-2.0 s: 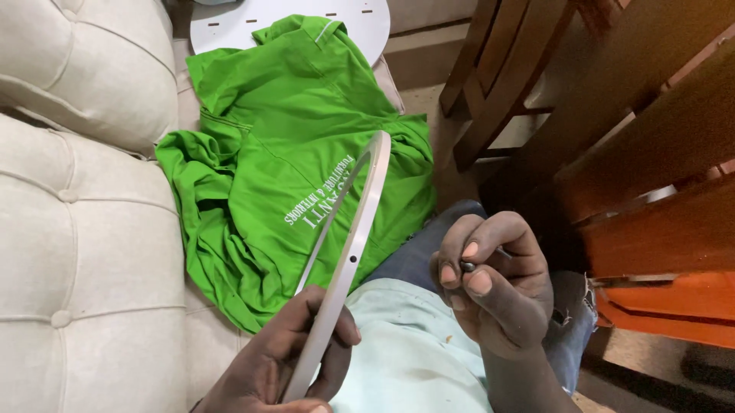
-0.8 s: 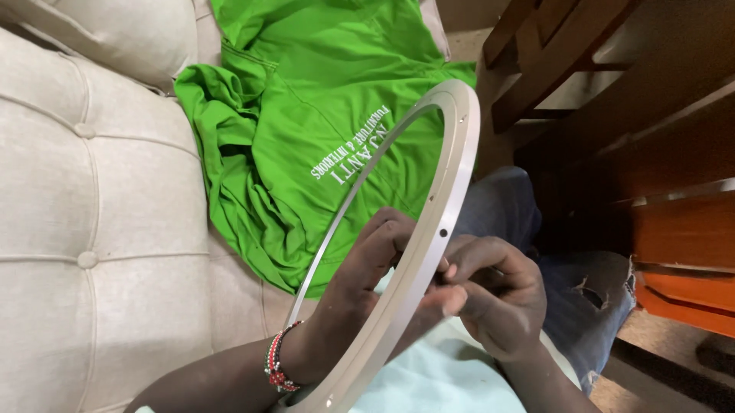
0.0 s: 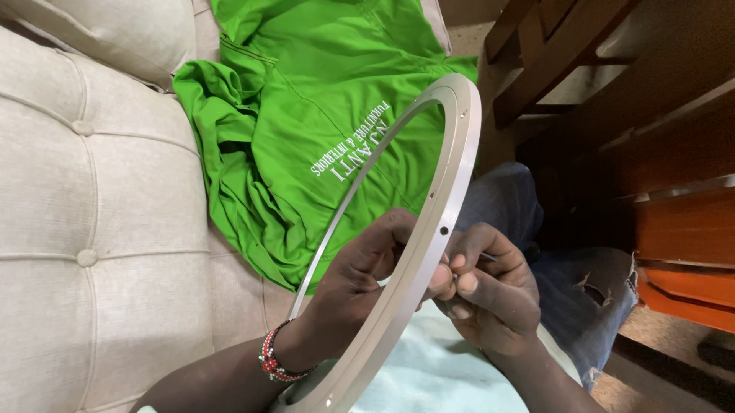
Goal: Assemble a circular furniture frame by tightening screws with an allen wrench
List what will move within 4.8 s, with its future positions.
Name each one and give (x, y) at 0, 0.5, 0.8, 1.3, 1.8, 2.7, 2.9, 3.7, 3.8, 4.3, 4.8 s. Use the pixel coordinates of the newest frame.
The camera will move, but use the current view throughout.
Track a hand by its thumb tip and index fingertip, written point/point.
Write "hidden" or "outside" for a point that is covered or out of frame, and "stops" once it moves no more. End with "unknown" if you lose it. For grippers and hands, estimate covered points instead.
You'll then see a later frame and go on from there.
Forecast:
silver metal ring frame: (434, 210) (436, 208) (444, 205) (478, 206) (500, 227) (501, 229) (501, 228) (502, 223) stops
small black screw: (456, 278) (472, 268) (488, 261) (522, 246) (512, 264) (513, 264) (515, 261) (522, 259) stops
black L-shaped allen wrench: hidden hidden hidden hidden (600, 303) (593, 299) (595, 297) (599, 286) (587, 288) hidden hidden
left hand: (443, 282)/(433, 265) (408, 243)/(420, 249) (386, 224)/(445, 256) (462, 245)/(450, 280) (489, 268)/(491, 295) (493, 266)/(498, 290) (493, 265)/(498, 288) (492, 262)/(497, 283) (493, 262)/(496, 283) (489, 262)/(495, 284) (483, 259)/(470, 292)
right hand: (462, 281)/(464, 270) (478, 271)/(477, 262) (537, 286)/(541, 266) (522, 252)/(531, 243) (519, 273)/(522, 258) (515, 263)/(518, 262) (515, 266)/(524, 265) (529, 274)/(531, 250) (525, 269)/(526, 256) (518, 265)/(543, 270) (656, 247)/(627, 210)

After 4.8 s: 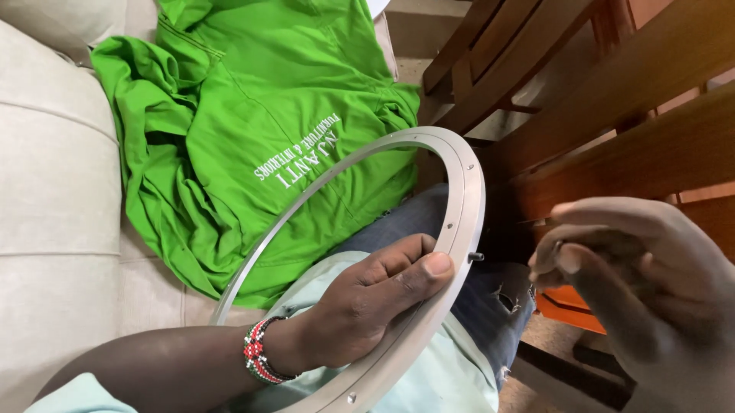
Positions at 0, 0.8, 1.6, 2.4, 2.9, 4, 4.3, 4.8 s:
black L-shaped allen wrench: hidden (493, 252) (482, 252) (510, 269) (505, 274) (500, 274) (497, 266) (492, 253)
left hand: (445, 259)/(432, 290) (445, 258)/(438, 286) (446, 257)/(451, 279) (442, 253)/(435, 287) (453, 259)/(446, 288) (442, 254)/(423, 288) (441, 258)/(425, 282) (435, 259)/(441, 280)
right hand: (576, 252)/(556, 222) (497, 241)/(501, 242) (492, 258)/(491, 249) (540, 305)/(518, 260) (482, 347)/(476, 312) (494, 351)/(495, 329) (449, 256)/(490, 263) (511, 261)/(512, 264)

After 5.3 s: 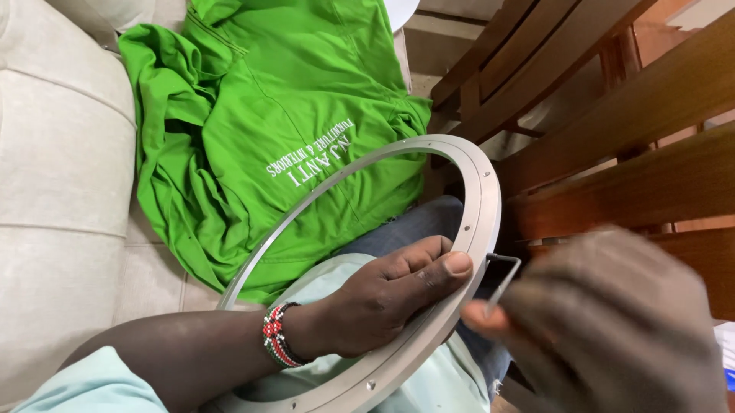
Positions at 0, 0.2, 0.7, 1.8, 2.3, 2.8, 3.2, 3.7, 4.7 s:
silver metal ring frame: (475, 228) (472, 228) (463, 213) (459, 213) (463, 223) (463, 220) (466, 224) (461, 218) (468, 221)
small black screw: (490, 256) (485, 254) (490, 244) (478, 241) hidden hidden hidden hidden hidden
black L-shaped allen wrench: (508, 279) (512, 249) (522, 270) (510, 246) (492, 251) (505, 272) (504, 249) (511, 238) hidden
left hand: (462, 260)/(459, 287) (458, 261)/(456, 282) (450, 247)/(443, 276) (444, 247)/(436, 278) (452, 255)/(449, 276) (451, 251)/(446, 277) (452, 257)/(454, 280) (448, 249)/(441, 279) (455, 251)/(459, 273)
right hand: (465, 304)/(511, 311) (482, 189)/(521, 203) (558, 357)/(510, 328) (532, 268)/(521, 254) (486, 168)/(510, 178) (490, 283)/(525, 259) (498, 183)/(514, 188) (532, 234)/(528, 201) (490, 253)/(473, 221)

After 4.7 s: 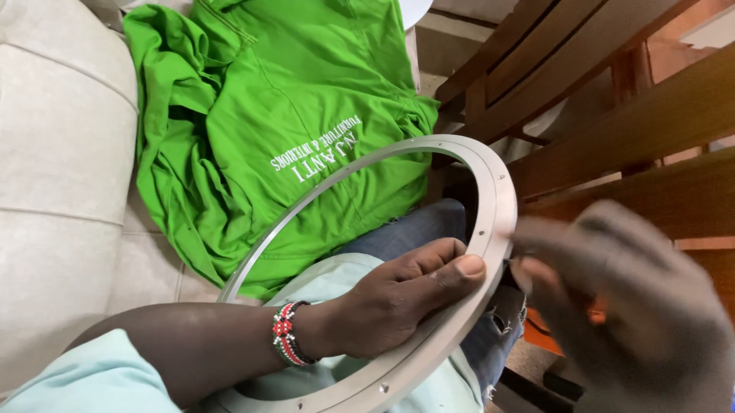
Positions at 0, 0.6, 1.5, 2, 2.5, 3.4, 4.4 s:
silver metal ring frame: (490, 233) (491, 235) (491, 233) (496, 237) (489, 223) stops
black L-shaped allen wrench: hidden (520, 266) (537, 285) (537, 295) (523, 263) (540, 221) hidden
left hand: (477, 263)/(478, 285) (476, 265)/(476, 290) (481, 266)/(493, 271) (511, 264)/(499, 285) (495, 239)/(492, 275) (496, 241)/(504, 266) (500, 248)/(495, 279)
right hand: (516, 269)/(502, 235) (533, 299)/(496, 236) (577, 322)/(506, 304) (537, 341)/(535, 356) (542, 247)/(529, 186) (539, 246)/(571, 203) (529, 318)/(562, 254)

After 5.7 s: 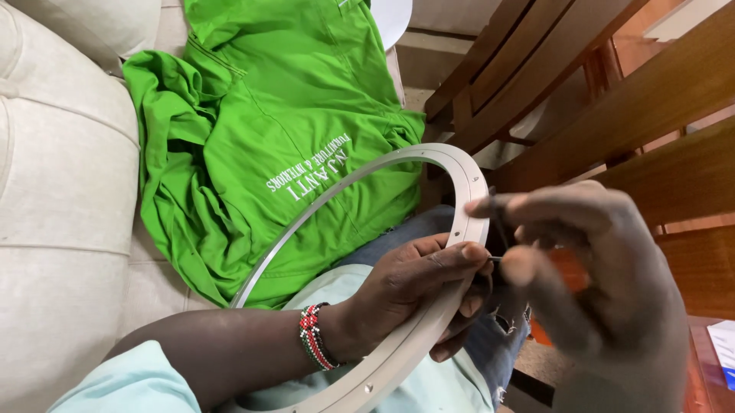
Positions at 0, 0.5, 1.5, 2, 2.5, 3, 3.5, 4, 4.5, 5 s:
silver metal ring frame: (466, 229) (469, 232) (493, 253) (490, 256) (485, 263) (488, 267) (490, 266) (491, 264) (491, 254) (490, 270)
black L-shaped allen wrench: (502, 233) (516, 282) (509, 294) (527, 300) (497, 306) (505, 309) (510, 305) (507, 302) (499, 298) (500, 303)
left hand: (479, 249)/(478, 279) (485, 253)/(477, 286) (497, 268)/(490, 312) (466, 293)/(479, 300) (491, 279)/(467, 308) (497, 286)/(467, 306) (499, 282)/(467, 302) (497, 279)/(472, 304) (486, 263)/(472, 302) (469, 279)/(473, 320)
right hand: (516, 251)/(526, 208) (551, 323)/(541, 299) (515, 297)/(518, 293) (516, 293)/(517, 289) (495, 310)/(496, 295) (505, 313)/(502, 292) (519, 310)/(513, 289) (517, 307)/(512, 289) stops

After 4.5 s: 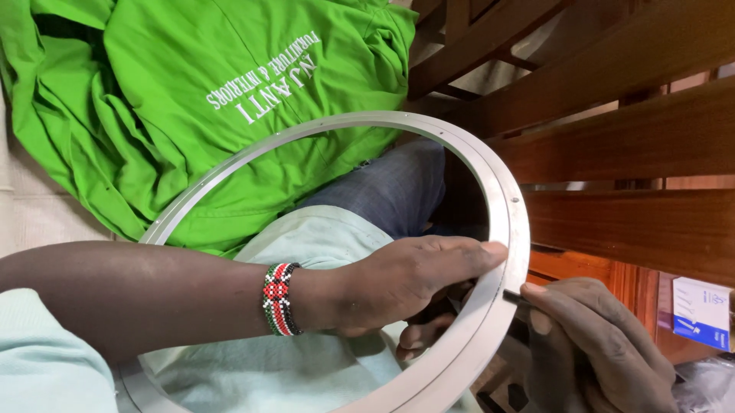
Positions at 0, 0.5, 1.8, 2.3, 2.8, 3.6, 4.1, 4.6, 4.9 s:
silver metal ring frame: (512, 239) (504, 256) (504, 256) (503, 256) (502, 255) (501, 252) (508, 252) (520, 252) (517, 233)
black L-shaped allen wrench: (517, 299) (514, 301) (512, 300) (512, 298) (510, 297) (509, 298) (534, 303) (548, 290) (539, 292)
left hand: (505, 251)/(480, 298) (475, 265)/(475, 316) (476, 275)/(464, 306) (475, 273)/(460, 304) (473, 276)/(457, 300) (502, 281)/(461, 301) (529, 289)/(496, 296) (546, 286)/(490, 295) (511, 250)/(465, 286)
right hand: (537, 305)/(531, 287) (534, 309)/(528, 286) (530, 310)/(524, 285) (530, 304)/(523, 283) (528, 306)/(523, 280) (529, 306)/(522, 280) (557, 305)/(548, 288) (565, 296)/(564, 285) (566, 301)/(564, 287)

